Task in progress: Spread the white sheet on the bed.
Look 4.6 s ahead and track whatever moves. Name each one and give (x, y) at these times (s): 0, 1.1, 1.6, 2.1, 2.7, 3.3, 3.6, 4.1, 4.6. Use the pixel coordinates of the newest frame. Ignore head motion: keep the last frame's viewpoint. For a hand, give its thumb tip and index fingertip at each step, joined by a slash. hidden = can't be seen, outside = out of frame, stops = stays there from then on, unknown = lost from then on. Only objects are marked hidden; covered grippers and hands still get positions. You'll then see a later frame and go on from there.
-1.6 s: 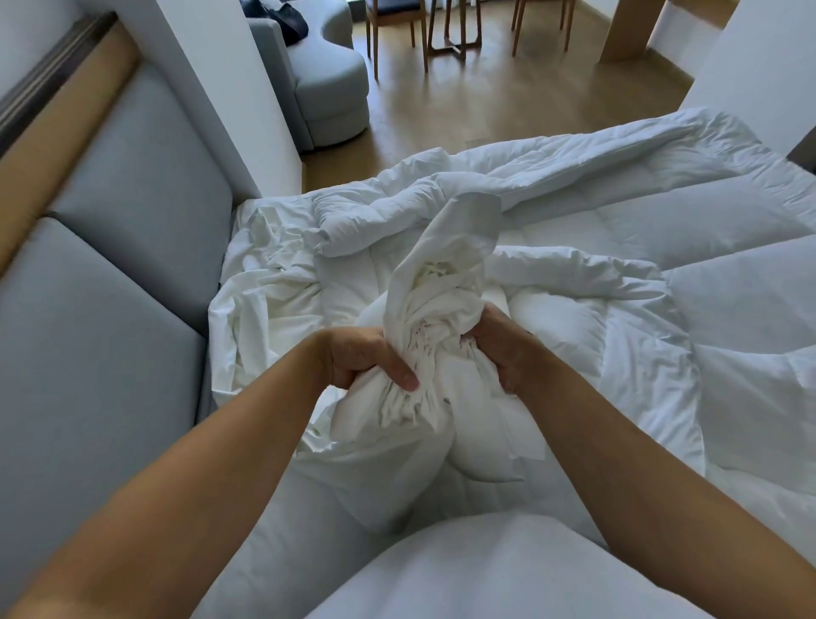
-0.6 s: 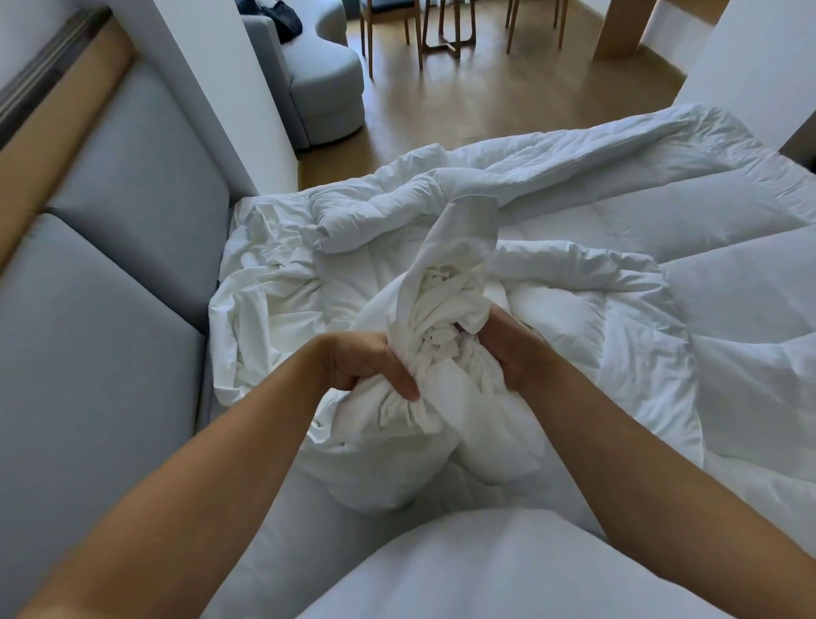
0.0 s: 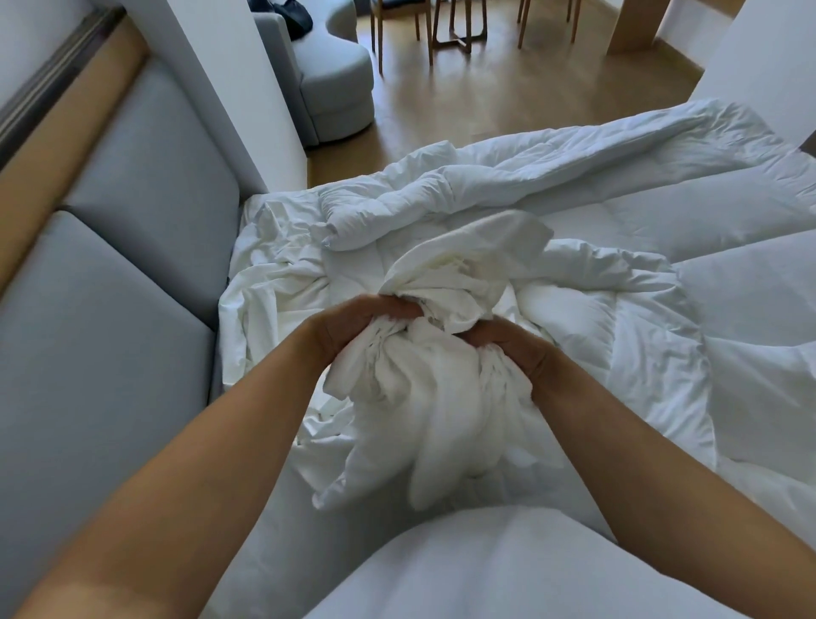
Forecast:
white sheet (duvet cover): (402, 357) (424, 355) (415, 344) (420, 331) (404, 337) (405, 342) (405, 343) (406, 347) (393, 350)
left hand: (418, 316)/(435, 316) (440, 346)/(460, 334) (425, 355)/(447, 340) (422, 349)/(447, 340) (419, 284)/(441, 278) (421, 316)/(444, 300) (422, 302)/(445, 296) (412, 346)/(442, 328) (416, 320)/(436, 317)
right hand: (447, 337)/(425, 321) (454, 307)/(447, 317) (447, 291)/(445, 298) (444, 275)/(437, 280) (444, 345)/(419, 328) (454, 323)/(437, 315) (449, 353)/(422, 330) (457, 311)/(448, 302) (458, 358)/(431, 331)

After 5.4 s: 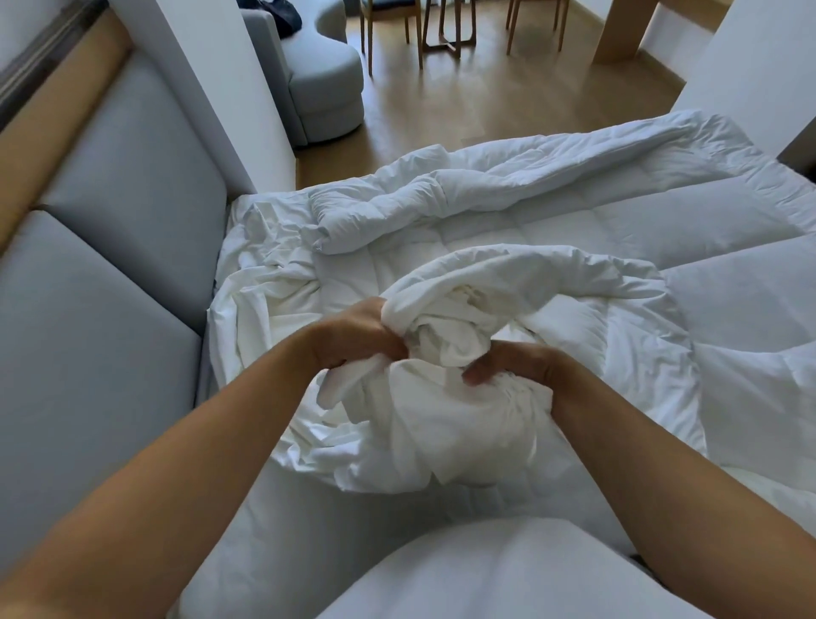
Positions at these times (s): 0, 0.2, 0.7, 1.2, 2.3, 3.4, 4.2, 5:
white sheet (duvet cover): (395, 376) (393, 376) (382, 370) (377, 376) (532, 425) (404, 475) (400, 535) (418, 518)
white quilted duvet: (622, 271) (622, 271) (622, 271) (622, 271) (692, 300) (578, 350) (659, 479) (673, 406)
left hand: (403, 359)/(421, 340) (426, 336)/(417, 335) (405, 271)/(434, 343) (376, 446)/(380, 430) (596, 525)/(597, 518) (427, 591)/(442, 596) outside/(469, 616) (493, 510)/(490, 503)
right hand: (461, 383)/(434, 364) (444, 379)/(422, 355) (457, 362)/(439, 358) (426, 506)/(420, 464) (681, 323)/(666, 346) (485, 410)/(467, 423) (467, 558)/(460, 572) (524, 462)/(496, 502)

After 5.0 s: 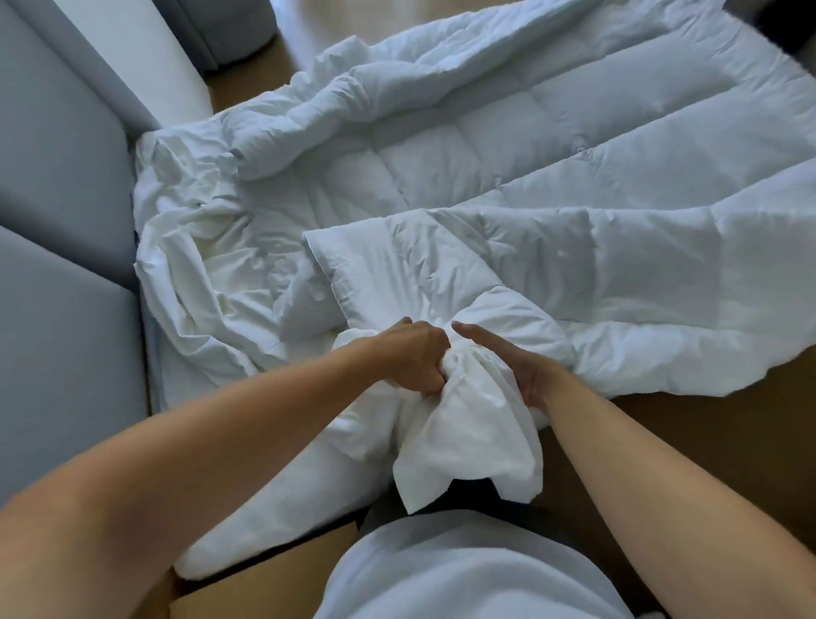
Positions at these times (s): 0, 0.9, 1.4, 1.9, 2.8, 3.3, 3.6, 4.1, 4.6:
white sheet (duvet cover): (357, 396) (390, 319) (403, 313) (408, 309) (410, 314) (422, 313) (430, 310) (434, 310) (436, 319)
white quilted duvet: (542, 211) (547, 154) (557, 130) (564, 121) (562, 135) (572, 132) (580, 139) stops
left hand: (431, 378)/(427, 372) (455, 259)/(462, 278) (471, 258)/(478, 271) (480, 267)/(487, 280) (485, 262)/(474, 266) (490, 259)/(481, 270) (502, 247)/(491, 253) (506, 251)/(500, 265) (499, 258)/(495, 274)
right hand: (447, 325)/(431, 370) (457, 283)/(487, 285) (456, 259)/(472, 277) (451, 263)/(460, 274) (495, 260)/(480, 277) (500, 305)/(480, 301) (462, 320)/(484, 294) (502, 302)/(502, 296) (551, 273)/(516, 297)

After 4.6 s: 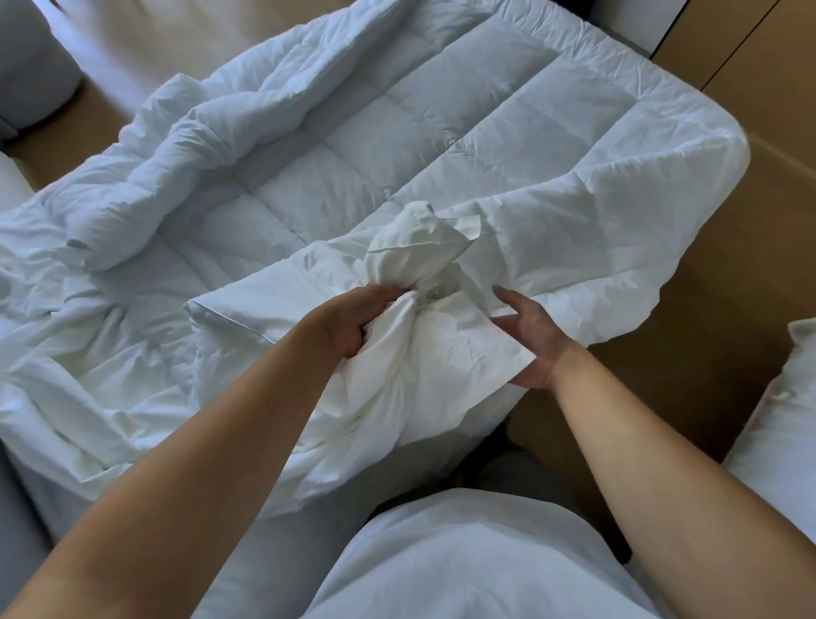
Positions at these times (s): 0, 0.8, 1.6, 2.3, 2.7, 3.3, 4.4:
white sheet (duvet cover): (376, 376) (356, 431) (354, 481) (340, 467) (275, 515) (276, 500) (265, 471)
white quilted duvet: (465, 179) (411, 238) (411, 238) (411, 238) (276, 290) (259, 264) (298, 253)
left hand: (418, 295)/(418, 308) (382, 319)/(343, 309) (397, 531)/(402, 527) outside outside outside outside/(270, 613)
right hand: (472, 298)/(447, 328) (356, 464)/(351, 463) (352, 468)/(342, 427) (444, 256)/(448, 251) (322, 445)/(314, 371) (352, 428)/(356, 422) (281, 419)/(288, 417)

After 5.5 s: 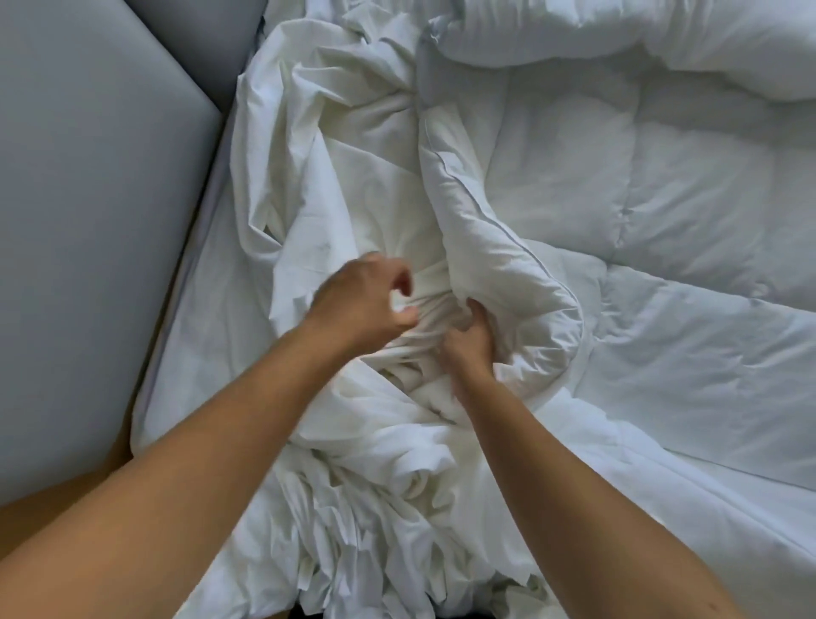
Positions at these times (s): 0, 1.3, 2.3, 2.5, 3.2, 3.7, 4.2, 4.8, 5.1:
white sheet (duvet cover): (363, 376) (363, 269) (353, 285) (343, 282) (368, 311) (383, 275) (389, 221) (358, 152) (374, 179)
white quilted duvet: (631, 274) (650, 151) (614, 216) (594, 225) (611, 229) (611, 229) (573, 183) (634, 137) (660, 166)
left hand: (422, 309)/(412, 290) (330, 102)/(316, 135) (352, 252)/(363, 237) (319, 237)/(343, 190) (384, 285)/(393, 263) (438, 231)/(392, 200) (440, 110)/(399, 81) (419, 170)/(417, 188) (408, 119)/(403, 155)
right hand: (446, 328)/(461, 297) (598, 188)/(612, 143) (495, 172)/(500, 159) (367, 266)/(373, 233) (366, 323)/(355, 321) (437, 365)/(429, 375) (473, 197)/(460, 193) (485, 98)/(481, 47) (577, 170)/(583, 156)

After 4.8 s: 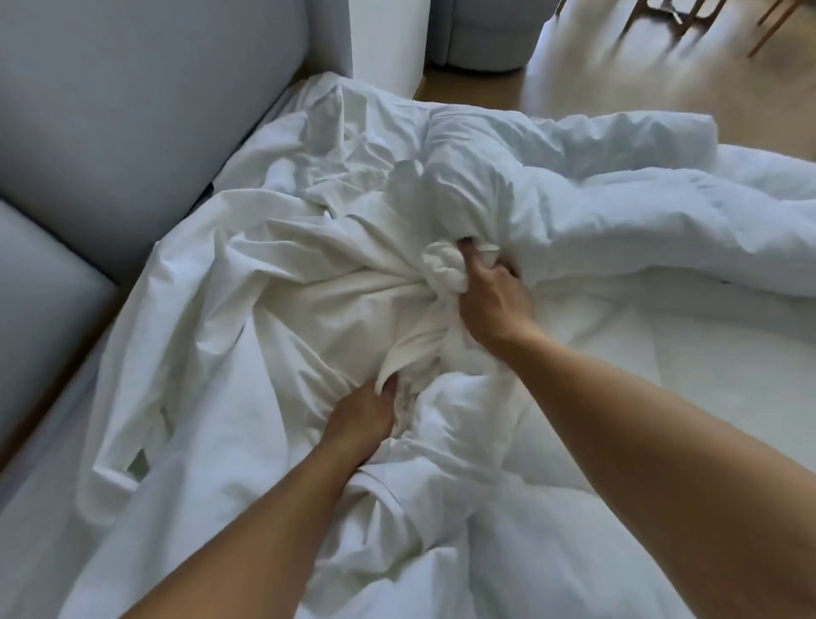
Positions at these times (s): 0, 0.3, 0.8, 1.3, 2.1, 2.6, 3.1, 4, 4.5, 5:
white sheet (duvet cover): (306, 345) (325, 389) (331, 397) (297, 363) (318, 278) (314, 287) (310, 294) (319, 396) (328, 434) (363, 568)
white quilted duvet: (650, 332) (668, 355) (618, 338) stops
left hand: (391, 370)/(388, 386) (379, 310)/(369, 350) (405, 335)/(407, 288) (311, 258)/(347, 271) (316, 264)/(317, 278) unknown
right hand: (476, 287)/(468, 234) (602, 376)/(601, 355) (469, 373)/(436, 338) (413, 249)/(431, 275) (403, 94)/(403, 67) unknown

